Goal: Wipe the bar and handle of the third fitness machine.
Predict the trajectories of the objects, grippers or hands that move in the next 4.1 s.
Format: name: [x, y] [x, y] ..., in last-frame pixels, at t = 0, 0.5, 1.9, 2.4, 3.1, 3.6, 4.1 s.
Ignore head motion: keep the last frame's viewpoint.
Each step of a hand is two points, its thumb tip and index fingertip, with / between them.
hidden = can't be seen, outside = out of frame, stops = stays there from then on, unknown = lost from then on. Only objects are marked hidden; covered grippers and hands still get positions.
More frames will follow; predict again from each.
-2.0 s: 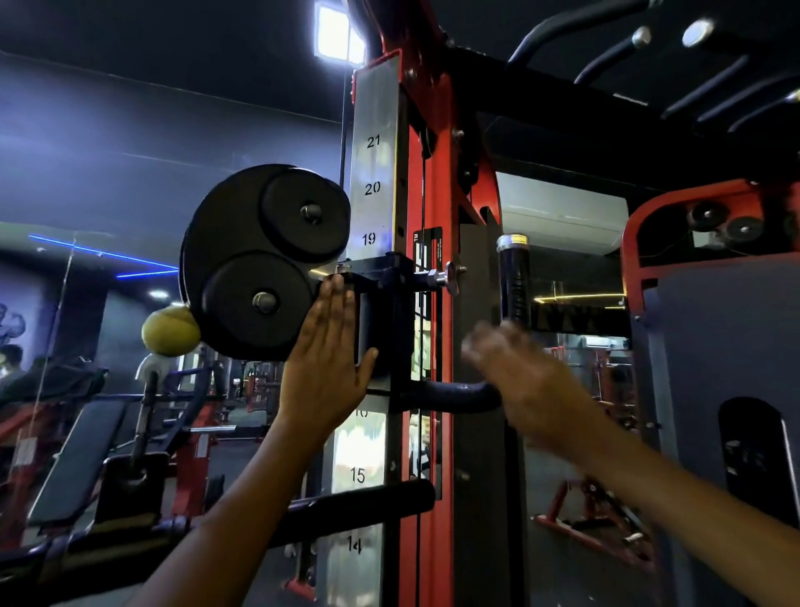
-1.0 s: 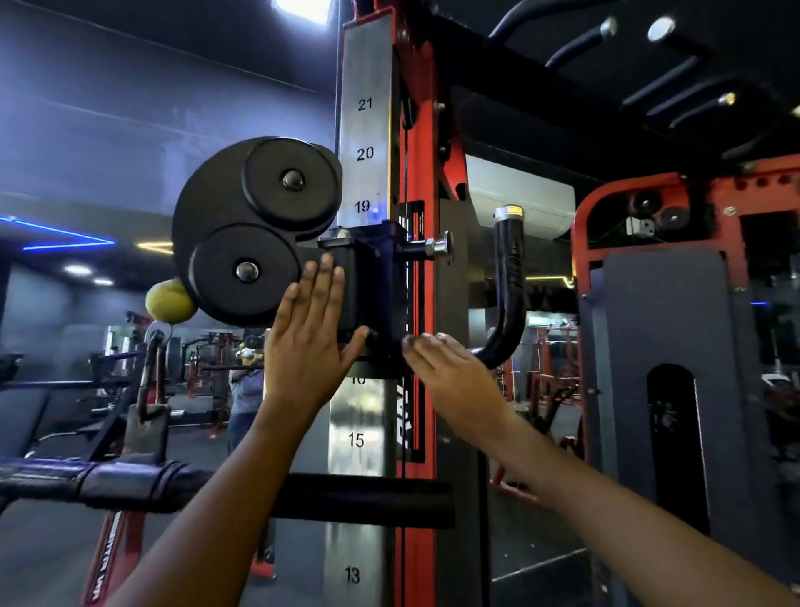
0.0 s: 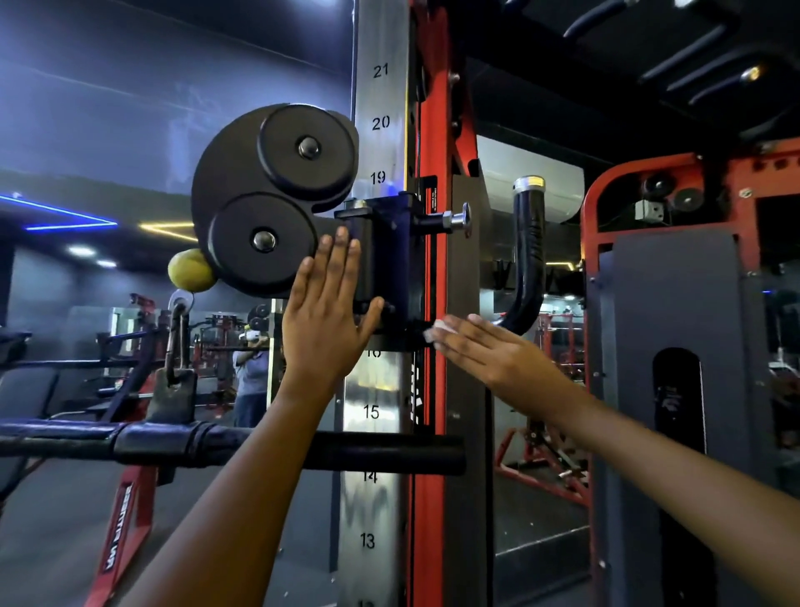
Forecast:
white cleaning wipe: [436, 332] [448, 318] [539, 328] [554, 287] [529, 271] [494, 302] [448, 315]
right hand: [483, 349]/[444, 335] [484, 332]/[452, 317] [541, 345]/[540, 299] [552, 299]/[541, 268] [558, 319]/[552, 270] [564, 335]/[517, 298] [445, 341]/[414, 313]

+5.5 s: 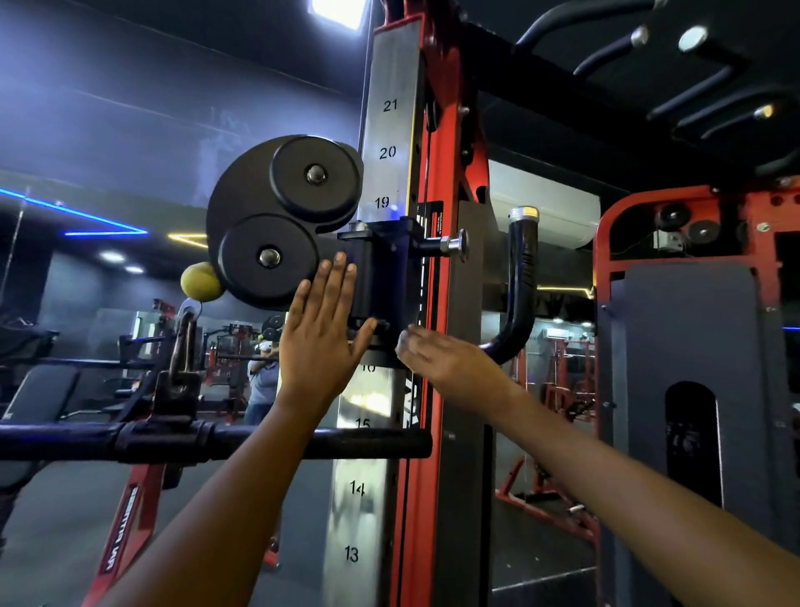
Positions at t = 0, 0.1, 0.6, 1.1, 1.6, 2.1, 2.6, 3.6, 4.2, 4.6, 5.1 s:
white cleaning wipe: [404, 340] [419, 357] [568, 240] [563, 300] [520, 361] [423, 355] [437, 330] [513, 313] [555, 271] [504, 348] [415, 359]
right hand: [438, 355]/[411, 348] [458, 367]/[427, 357] [568, 256]/[568, 224] [558, 313]/[571, 277] [508, 376]/[530, 344] [423, 355]/[416, 342] [412, 359]/[411, 342] [532, 323]/[504, 307] [550, 265]/[543, 262] [502, 364]/[502, 341] [416, 378]/[411, 361]

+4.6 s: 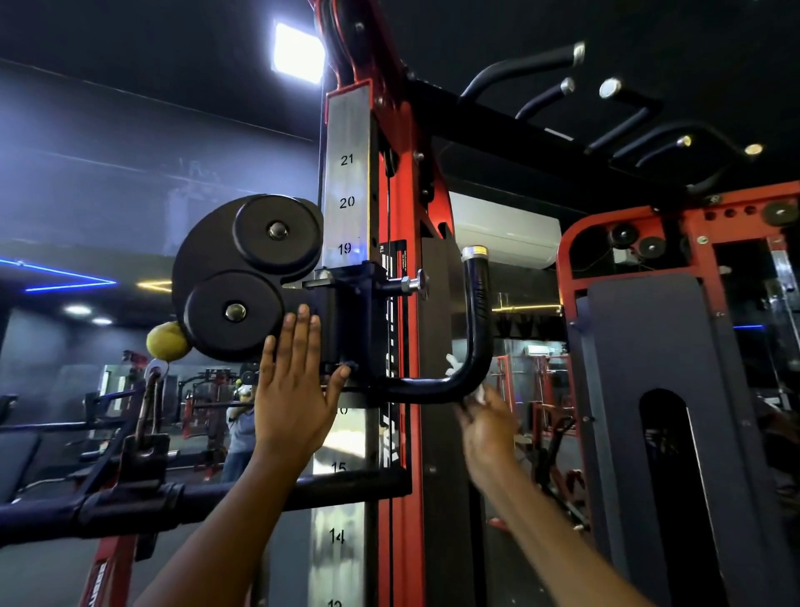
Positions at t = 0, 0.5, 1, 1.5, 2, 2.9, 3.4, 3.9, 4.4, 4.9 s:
white cleaning wipe: [468, 379] [384, 398] [430, 372] [430, 317] [456, 319] [498, 323] [399, 416] [627, 584] outside outside
left hand: [343, 359]/[307, 317] [342, 363]/[308, 317] [342, 365]/[308, 317] [345, 367]/[308, 317] [338, 369]/[304, 320] [346, 375]/[303, 325] [344, 381]/[306, 334] [520, 553]/[498, 549] outside outside
right hand: [468, 395]/[465, 372] [387, 417]/[380, 400] [396, 387]/[399, 379] [467, 330]/[440, 307] [436, 404]/[430, 381] [497, 343]/[496, 306] [387, 416]/[386, 406] [631, 586]/outside outside outside

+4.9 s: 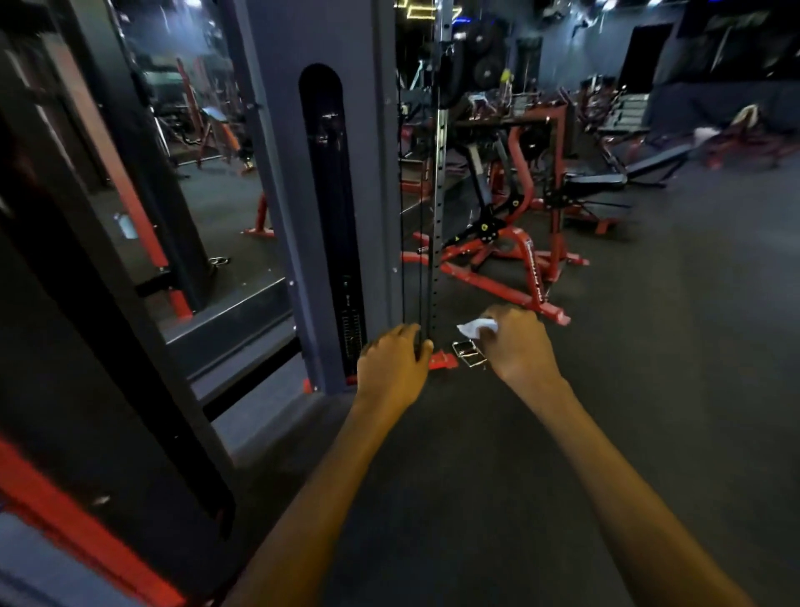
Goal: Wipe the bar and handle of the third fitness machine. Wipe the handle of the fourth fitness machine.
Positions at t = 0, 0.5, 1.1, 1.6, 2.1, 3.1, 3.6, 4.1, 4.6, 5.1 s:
white cleaning wipe: [476, 328] [465, 250] [439, 187] [450, 91] [452, 70] [449, 93] [464, 90] [465, 90] [467, 89] [447, 89]
left hand: [429, 336]/[418, 322] [442, 247]/[433, 243] [415, 185]/[411, 189] [419, 114]/[419, 109] [438, 59]/[434, 47] [443, 70]/[438, 54] stops
right hand: [482, 327]/[480, 324] [472, 248]/[468, 249] [438, 184]/[436, 188] [450, 88]/[451, 93] [458, 79]/[453, 73] [460, 99]/[448, 89] [463, 99]/[464, 83] [466, 92]/[459, 87] [467, 90]/[460, 88] [456, 92]/[447, 81]

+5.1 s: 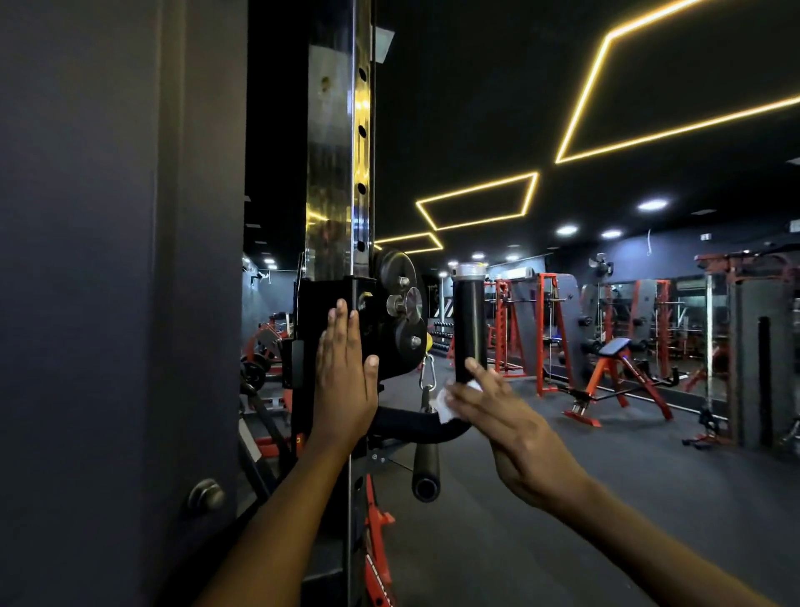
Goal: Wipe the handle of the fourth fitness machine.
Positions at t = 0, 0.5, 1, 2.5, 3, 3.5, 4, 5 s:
white cleaning wipe: [450, 402] [437, 425] [444, 411] [426, 375] [390, 399] [362, 418] [409, 459] [438, 456]
left hand: [371, 348]/[348, 308] [371, 350]/[349, 309] [358, 339]/[339, 300] [335, 372]/[302, 331] [326, 377]/[299, 338] [332, 378]/[300, 339] [334, 380]/[299, 341] [330, 385]/[298, 344]
right hand: [498, 414]/[449, 380] [474, 453]/[429, 432] [503, 438]/[462, 388] [465, 414]/[447, 355] [397, 440]/[389, 410] [400, 457]/[368, 423] [404, 471]/[389, 455] [431, 512]/[441, 456]

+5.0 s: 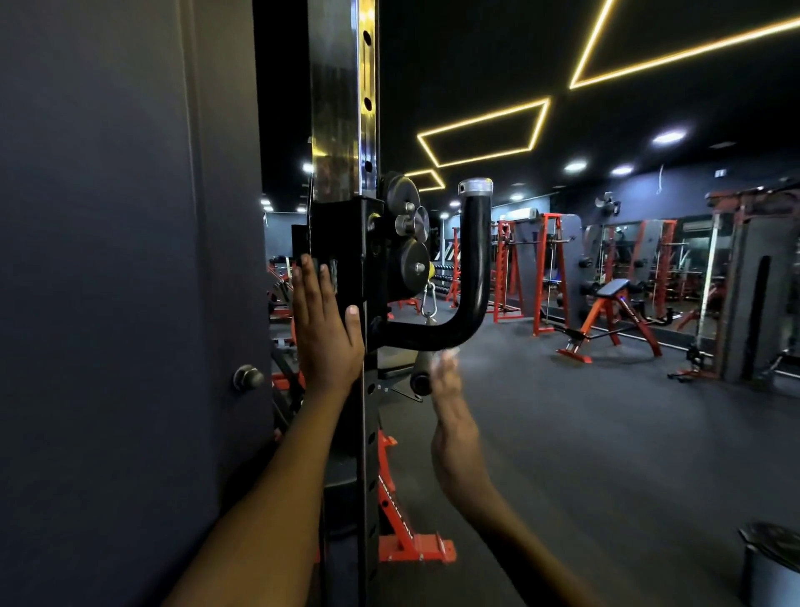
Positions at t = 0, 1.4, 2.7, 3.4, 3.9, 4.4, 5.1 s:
white cleaning wipe: [444, 359] [381, 314] [467, 241] [430, 347] [458, 234] [452, 232] [497, 283]
left hand: [344, 300]/[312, 262] [343, 300]/[314, 262] [344, 302]/[315, 265] [345, 303]/[314, 267] [351, 305]/[318, 269] [353, 305]/[317, 269] [367, 307]/[344, 270]
right hand: [437, 403]/[446, 360] [392, 353]/[378, 330] [499, 299]/[486, 245] [468, 365]/[440, 344] [504, 311]/[468, 239] [500, 279]/[452, 232] [486, 312]/[488, 281]

